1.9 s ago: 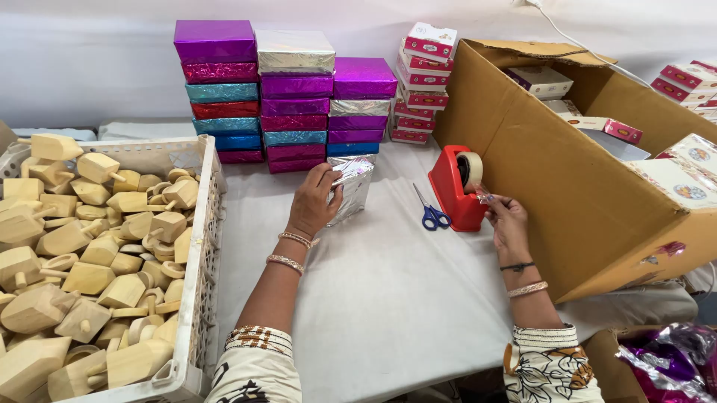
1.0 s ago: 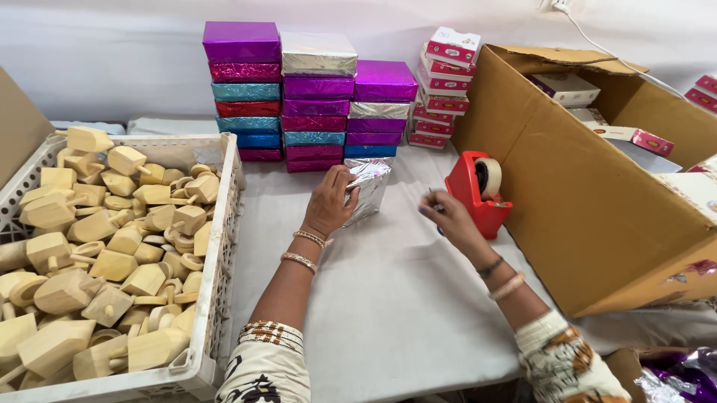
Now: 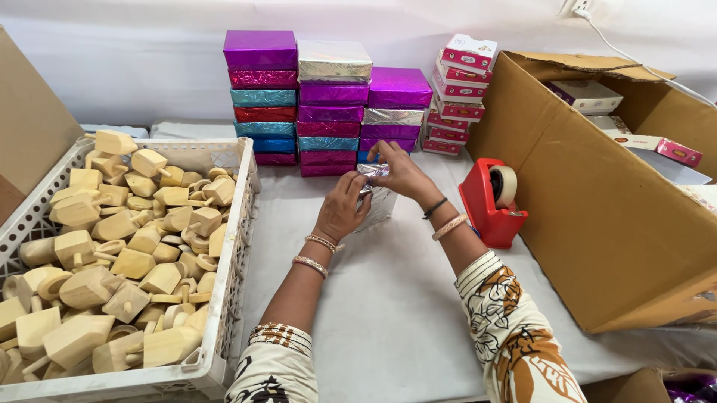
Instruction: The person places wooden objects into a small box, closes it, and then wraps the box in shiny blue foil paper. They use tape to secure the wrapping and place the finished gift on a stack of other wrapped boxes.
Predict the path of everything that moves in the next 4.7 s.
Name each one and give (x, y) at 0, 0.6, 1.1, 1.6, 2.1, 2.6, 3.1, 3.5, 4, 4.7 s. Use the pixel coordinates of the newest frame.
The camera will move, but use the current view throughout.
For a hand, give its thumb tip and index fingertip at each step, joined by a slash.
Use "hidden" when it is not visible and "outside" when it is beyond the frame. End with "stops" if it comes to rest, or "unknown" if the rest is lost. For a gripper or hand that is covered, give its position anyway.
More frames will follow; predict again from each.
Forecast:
silver foil-wrapped box: (378, 195) (390, 175) (363, 190) (372, 190) (373, 188) (373, 186) (363, 177) (398, 112) (396, 57) (403, 59)
left hand: (368, 195)/(364, 176) (375, 193)/(378, 179) (399, 229)/(401, 202) (341, 181)/(336, 169) (342, 184)/(333, 166) (341, 181)/(329, 165) (332, 173)/(323, 155) (321, 166)/(325, 159) (344, 188)/(346, 186) (348, 190)/(349, 188)
right hand: (370, 179)/(374, 157) (401, 148)/(404, 149) (384, 183)/(387, 175) (394, 172)/(382, 169) (397, 169)/(376, 169) (402, 159)/(375, 166) (392, 164)/(383, 162) (429, 121)/(434, 107) (423, 58)/(431, 58) (420, 53)/(422, 83)

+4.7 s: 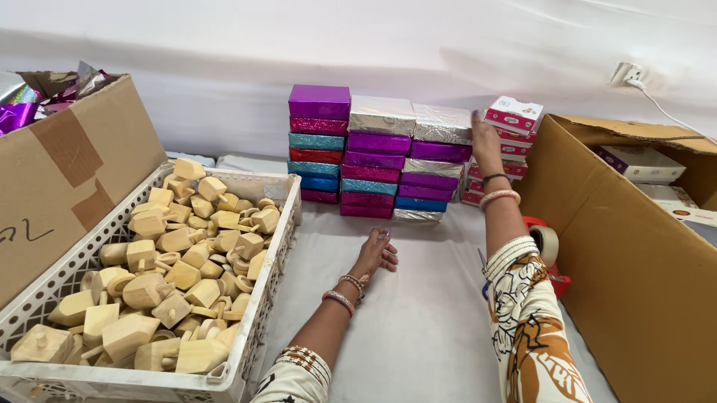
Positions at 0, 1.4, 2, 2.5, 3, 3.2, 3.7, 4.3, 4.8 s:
pink and white printed box lid: (514, 113) (504, 126) (403, 261) (411, 249) (415, 248) (442, 228) (458, 240) (456, 243) (455, 249)
white box base: hidden hidden (399, 288) (415, 272) (418, 273) (405, 252) stops
left hand: (387, 234)/(388, 232) (385, 229)/(392, 230) (382, 228)/(382, 230) (394, 262)/(388, 205) (394, 276)/(396, 207) (384, 276)/(393, 212) (394, 249)/(400, 222) (199, 240)/(194, 226) (192, 260)/(190, 240)
right hand: (471, 111)/(471, 139) (526, 161)/(537, 146) (435, 261)/(425, 252) (421, 267)/(418, 237) (431, 264)/(425, 235) (457, 238)/(452, 220) (477, 224)/(473, 230) (477, 250)/(485, 241) (456, 237)/(459, 230)

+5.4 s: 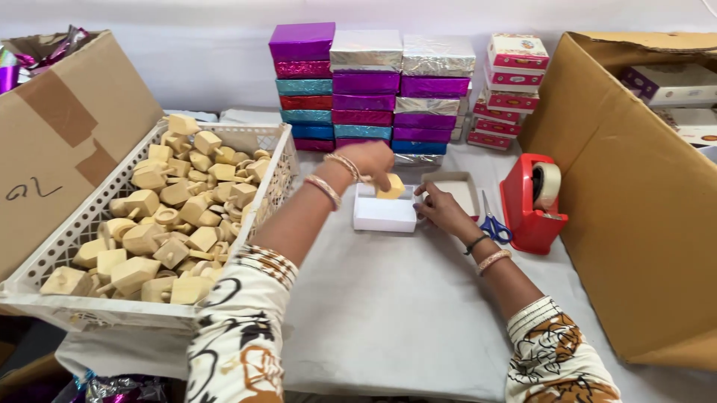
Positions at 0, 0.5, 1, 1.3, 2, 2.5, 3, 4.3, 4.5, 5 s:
wooden dreidel block: (389, 187) (377, 196) (373, 194) (369, 196) (358, 200) stops
wooden dreidel block: hidden hidden hidden hidden hidden hidden (395, 182) (398, 208) stops
left hand: (382, 191)/(376, 179) (380, 203)/(365, 192) (374, 201)/(364, 192) (381, 191)/(365, 185) (197, 185)/(200, 175) (193, 198)/(197, 180) (388, 192)/(399, 176) (376, 186)/(384, 180) (366, 197)/(373, 193) (371, 196)/(369, 189)
right hand: (415, 204)/(418, 196) (413, 206)/(412, 204) (412, 205)/(411, 203) (411, 204)/(410, 202) (409, 202)/(408, 202) (411, 203)/(410, 201) (410, 203)/(413, 192) (409, 201)/(411, 189) (397, 206)/(394, 200) (392, 209)/(387, 203)

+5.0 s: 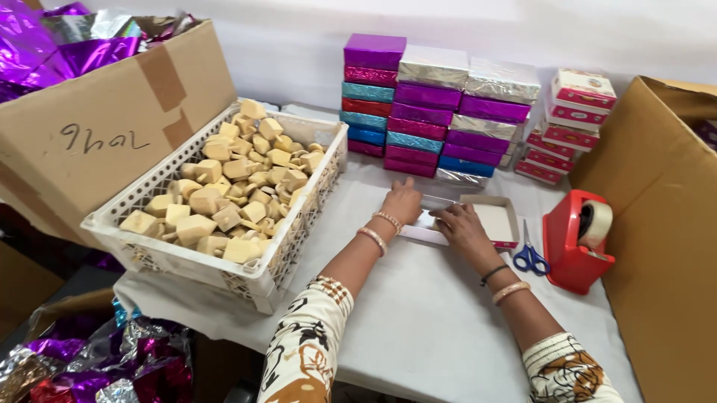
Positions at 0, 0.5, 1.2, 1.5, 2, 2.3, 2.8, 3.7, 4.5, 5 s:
left hand: (415, 208)/(414, 201) (358, 112)/(354, 111) (262, 219)/(262, 205) (281, 223)/(287, 218) (279, 238)/(291, 219) (269, 215)/(273, 193) (284, 214)/(278, 202) (462, 201)/(458, 191) (447, 217)/(458, 200) (447, 220)/(455, 200)
right hand: (437, 224)/(433, 217) (423, 224)/(419, 224) (391, 271)/(396, 271) (392, 271)/(397, 272) (392, 268)/(396, 269) (391, 267)/(396, 268) (391, 267)/(397, 267) (472, 195)/(467, 186) (464, 207)/(453, 202) (463, 209)/(456, 204)

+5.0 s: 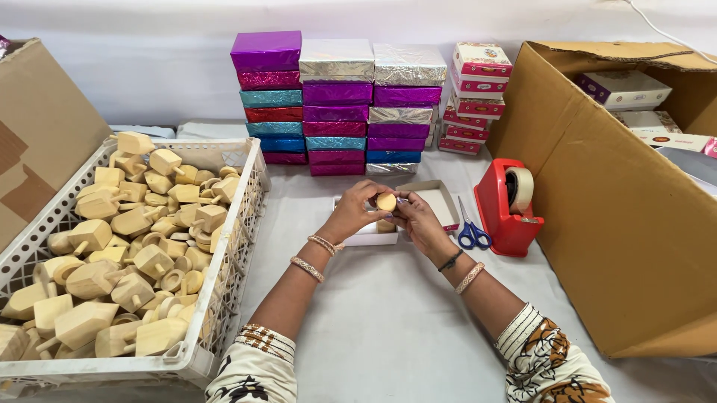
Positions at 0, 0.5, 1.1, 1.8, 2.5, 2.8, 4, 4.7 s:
pink and white printed box lid: (437, 204) (437, 204) (437, 204) (437, 204) (437, 204) (422, 209) (418, 182) (369, 200)
round wooden spinning top: (385, 201) (385, 206) (373, 208) (366, 219) (364, 220) (364, 220) (364, 220) hidden
left hand: (388, 216)/(391, 193) (390, 216)/(392, 196) (376, 215)/(374, 192) (365, 223)/(363, 209) (343, 193)/(343, 186) (346, 204)/(349, 195) (367, 211)/(366, 192) (351, 192)/(340, 188)
right hand: (401, 198)/(392, 194) (395, 200)/(395, 196) (395, 199)/(393, 195) (386, 215)/(383, 210) (417, 220)/(421, 213) (436, 243)/(432, 229) (440, 201)/(439, 191) (401, 195)/(396, 189)

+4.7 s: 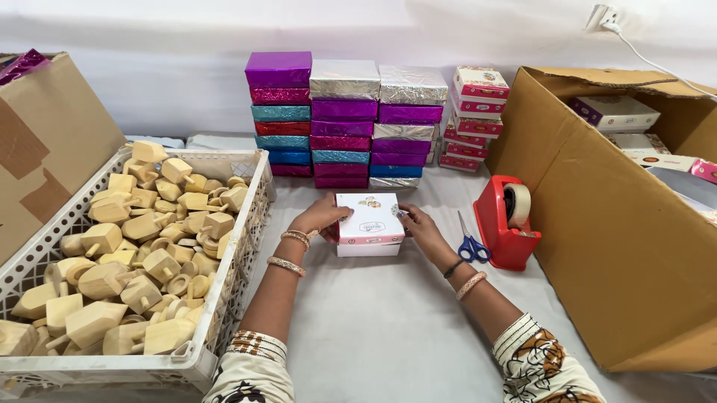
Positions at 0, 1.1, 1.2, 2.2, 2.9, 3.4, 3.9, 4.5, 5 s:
left hand: (351, 210)/(339, 205) (352, 219)/(338, 210) (351, 215)/(340, 202) (48, 166)/(35, 159) outside outside outside outside (27, 280)/(23, 278)
right hand: (400, 213)/(394, 207) (392, 233)/(390, 210) (399, 225)/(399, 210) (408, 216)/(411, 218) (410, 216)/(413, 211) (413, 214)/(417, 209) (413, 216)/(416, 210) (410, 215)/(414, 209) (395, 204)/(395, 200)

